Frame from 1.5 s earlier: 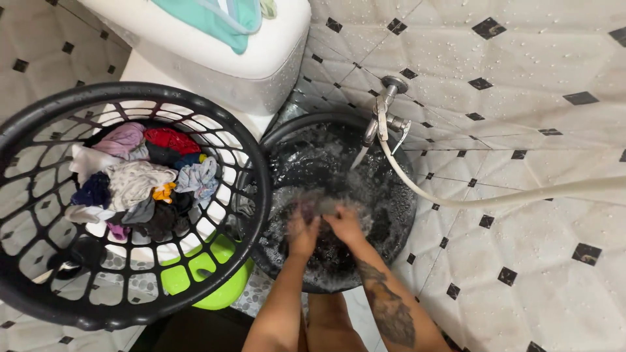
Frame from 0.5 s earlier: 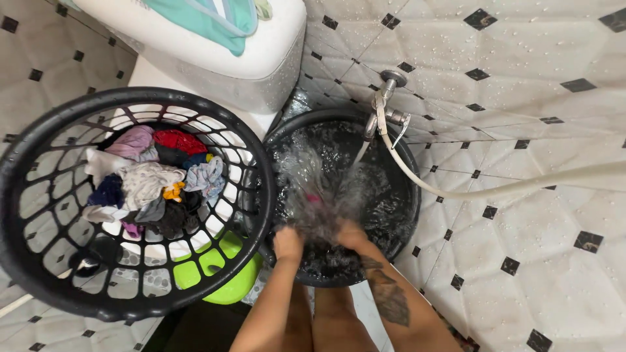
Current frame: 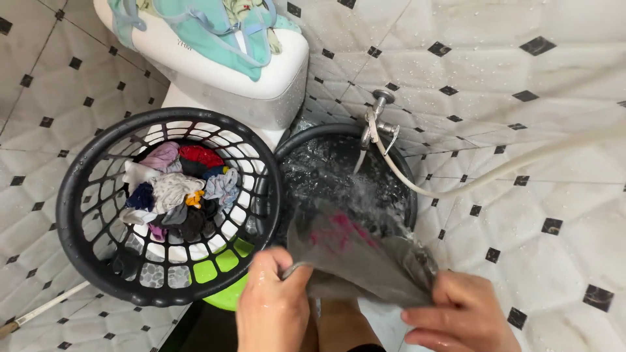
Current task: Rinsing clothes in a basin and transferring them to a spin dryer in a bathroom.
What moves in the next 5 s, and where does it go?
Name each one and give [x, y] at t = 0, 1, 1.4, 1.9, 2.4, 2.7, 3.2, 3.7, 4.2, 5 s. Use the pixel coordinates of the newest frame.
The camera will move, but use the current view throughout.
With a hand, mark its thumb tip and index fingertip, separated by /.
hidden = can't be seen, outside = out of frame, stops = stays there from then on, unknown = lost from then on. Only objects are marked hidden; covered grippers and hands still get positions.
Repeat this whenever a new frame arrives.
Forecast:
gray underwear with pink print: [357, 259] [339, 200] [387, 235] [332, 209] [360, 242] [352, 214] [340, 193] [395, 218] [347, 232] hidden
left hand: [296, 280]/[307, 268] [329, 263]/[321, 225] [296, 286]/[286, 267] [308, 226]/[309, 217] [310, 293]/[316, 282] [402, 298]/[425, 276] [323, 266]/[322, 243] [347, 220]/[353, 192] [310, 238]/[338, 188] [382, 183]/[395, 204]
right hand: [411, 324]/[410, 306] [353, 220]/[350, 206] [467, 256]/[464, 241] [347, 221]/[353, 210] [424, 277]/[411, 263] [398, 280]/[394, 249] [328, 216]/[331, 196] [460, 224]/[451, 217] [391, 205]/[366, 201] [397, 286]/[420, 310]

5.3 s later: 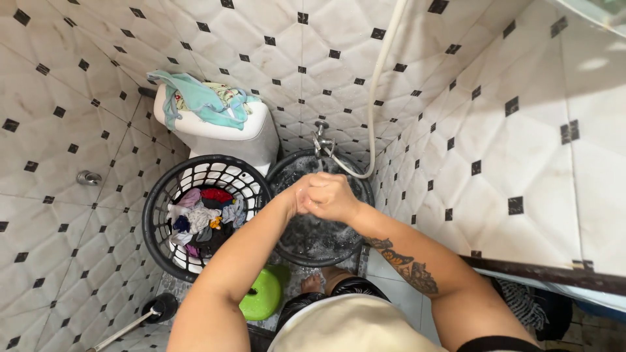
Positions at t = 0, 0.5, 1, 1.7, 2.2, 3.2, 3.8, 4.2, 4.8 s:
gray underwear with pink print: hidden [339, 227] outside outside outside hidden hidden hidden hidden
left hand: [331, 182]/[334, 184] [356, 217]/[366, 194] [485, 344]/[468, 328] outside outside outside [396, 303]/[394, 283] [304, 275]/[302, 260] [222, 223]/[193, 219]
right hand: [302, 194]/[315, 201] [343, 228]/[359, 227] outside outside outside outside [396, 293]/[394, 294] [305, 264]/[305, 267] [285, 219]/[284, 221]

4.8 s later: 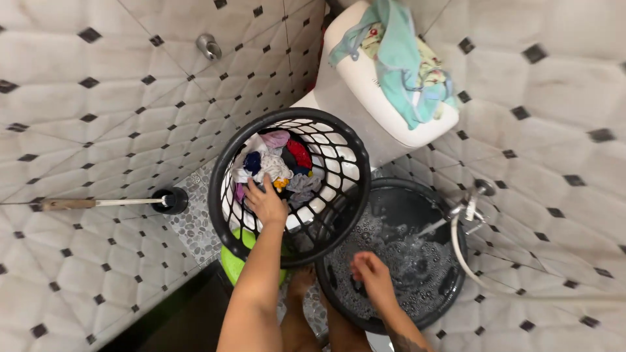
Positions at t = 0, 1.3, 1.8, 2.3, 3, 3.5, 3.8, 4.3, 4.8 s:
white patterned garment: [273, 166] [273, 166] [373, 224] [396, 231] [417, 238] [373, 214] [379, 225] [513, 325] [411, 257]
orange garment: [281, 183] [424, 257] [421, 256] [445, 271] [494, 301] [433, 273] [420, 264] [474, 283] hidden
purple garment: [240, 192] [240, 192] [420, 272] [434, 238] [434, 238] [434, 238] [434, 238] [434, 238] [377, 236]
light gray garment: hidden [455, 201] [455, 201] [455, 201] [455, 201] [455, 201] [455, 201] [432, 212] [459, 228]
left hand: [287, 198]/[265, 173] [396, 269]/[393, 246] [383, 242]/[379, 235] [402, 250]/[401, 244] [449, 264]/[448, 255] [387, 242]/[391, 231] [387, 254]/[391, 249] [418, 231]/[411, 204] [391, 243]/[384, 241]
right hand: [358, 259]/[354, 258] [413, 269]/[430, 254] [424, 282]/[435, 269] [389, 266]/[390, 259] [517, 337]/[515, 325] [415, 256]/[416, 249] [406, 255]/[407, 244] outside [398, 271]/[399, 268]

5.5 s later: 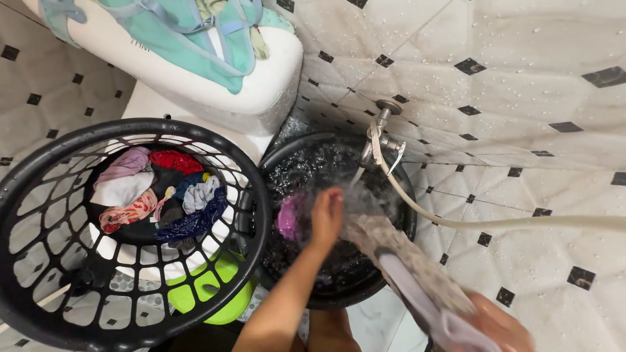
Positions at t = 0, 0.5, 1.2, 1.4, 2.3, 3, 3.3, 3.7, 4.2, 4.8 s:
white patterned garment: [411, 259] [342, 195] [381, 238] [383, 232] [386, 266] [347, 326] [368, 316] outside outside outside
light gray garment: [425, 308] [365, 197] [410, 265] [403, 253] hidden hidden hidden hidden hidden hidden
left hand: [342, 198]/[340, 192] [327, 205]/[315, 184] [363, 262]/[362, 249] [386, 301]/[393, 294] [360, 254]/[364, 227] [322, 248]/[333, 229] [341, 239]/[349, 247] [363, 262]/[356, 275] [412, 346]/outside outside
right hand: [435, 321]/[436, 297] [367, 212]/[368, 201] [408, 283]/[400, 248] [413, 291]/[395, 258] [431, 306]/[424, 294] [332, 342]/[343, 337] outside outside outside outside

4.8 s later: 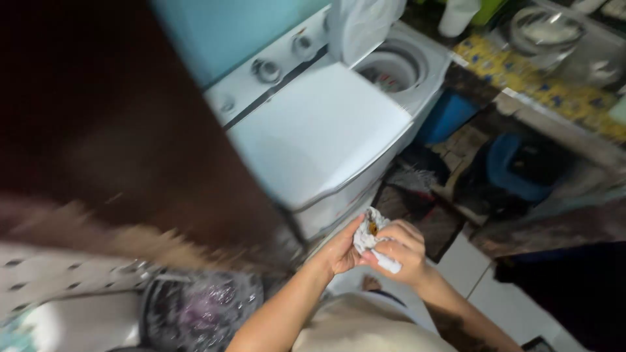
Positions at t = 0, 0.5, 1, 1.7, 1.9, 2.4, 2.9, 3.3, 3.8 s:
white patterned garment: [374, 240] [485, 124] [398, 68] [372, 89] [374, 90] [418, 46] hidden hidden hidden
orange garment: [373, 228] [381, 123] [386, 64] hidden hidden hidden hidden hidden hidden
left hand: [360, 216]/[382, 229] [457, 118]/[464, 123] [384, 75]/[367, 71] [377, 116]/[381, 97] [386, 96]/[374, 88] [399, 147]/[370, 143] [403, 332]/[375, 351] outside outside
right hand: [364, 251]/[379, 248] [497, 131]/[506, 126] [413, 76]/[414, 65] [409, 63]/[407, 63] [412, 53]/[409, 48] [390, 117]/[385, 121] [375, 329]/[370, 335] [278, 345]/[280, 348] [201, 297]/[198, 287]

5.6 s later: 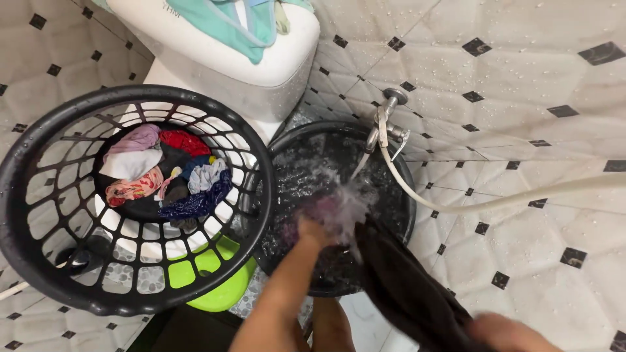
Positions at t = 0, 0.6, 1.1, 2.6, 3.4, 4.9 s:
purple garment: [315, 217] [298, 250] [283, 242] [290, 191] [357, 330] [343, 349]
black garment: hidden [351, 207] [334, 241] [325, 218] hidden hidden
left hand: [337, 235]/[330, 232] [305, 233]/[302, 230] [313, 212]/[309, 211] [308, 213]/[309, 208] [346, 292]/[321, 243] [383, 256]/[368, 251]

